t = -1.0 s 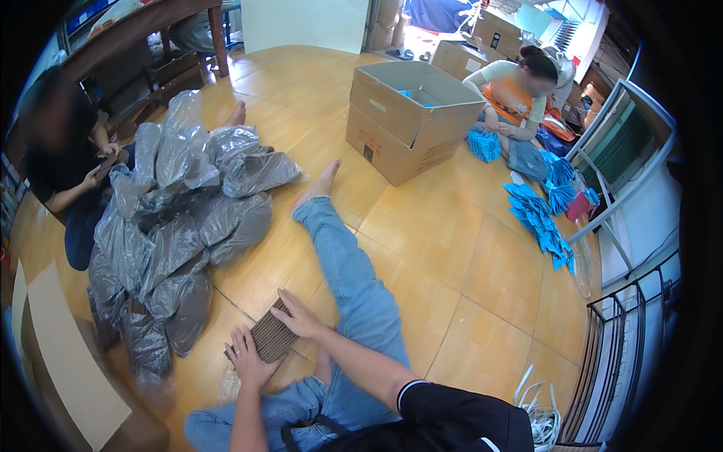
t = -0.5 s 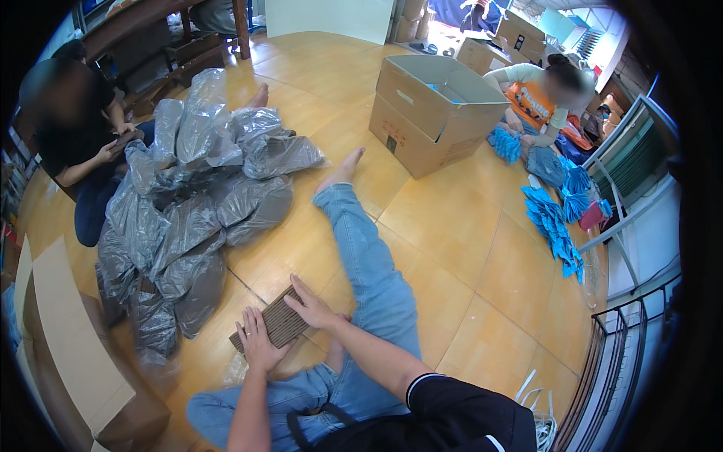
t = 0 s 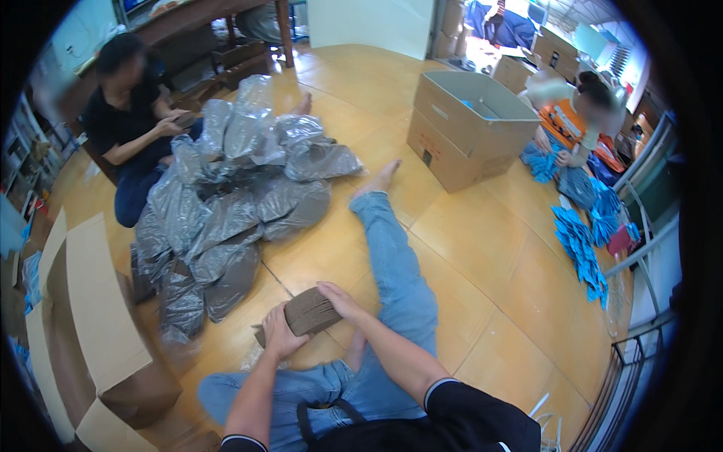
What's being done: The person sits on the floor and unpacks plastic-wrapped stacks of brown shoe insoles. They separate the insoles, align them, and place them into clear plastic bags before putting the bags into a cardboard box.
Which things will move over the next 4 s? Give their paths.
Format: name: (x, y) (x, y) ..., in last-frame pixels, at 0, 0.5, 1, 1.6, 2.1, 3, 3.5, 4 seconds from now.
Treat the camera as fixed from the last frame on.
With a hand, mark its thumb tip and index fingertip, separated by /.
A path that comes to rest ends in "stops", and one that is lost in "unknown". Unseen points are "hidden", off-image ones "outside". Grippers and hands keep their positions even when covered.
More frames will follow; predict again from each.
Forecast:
stack of brown insoles: (305, 313) (309, 320) (327, 320) (327, 321) (328, 314) (322, 319) (328, 320) (354, 347)
clear plastic bag: (254, 356) (254, 356) (266, 357) (274, 359) (290, 347) (281, 349) (275, 351) (290, 349)
left hand: (311, 336)/(285, 302) (317, 334)/(293, 323) (259, 365)/(249, 361) (266, 348)/(266, 349) (282, 352)/(281, 347) (266, 357)/(261, 345) (268, 371)/(276, 364) (289, 332)/(290, 314)
right hand: (319, 284)/(318, 277) (319, 321)/(306, 318) (342, 297)/(320, 308) (344, 295)/(321, 304) (342, 293)/(329, 303) (333, 296)/(311, 308) (343, 296)/(321, 306) (394, 341)/(352, 332)

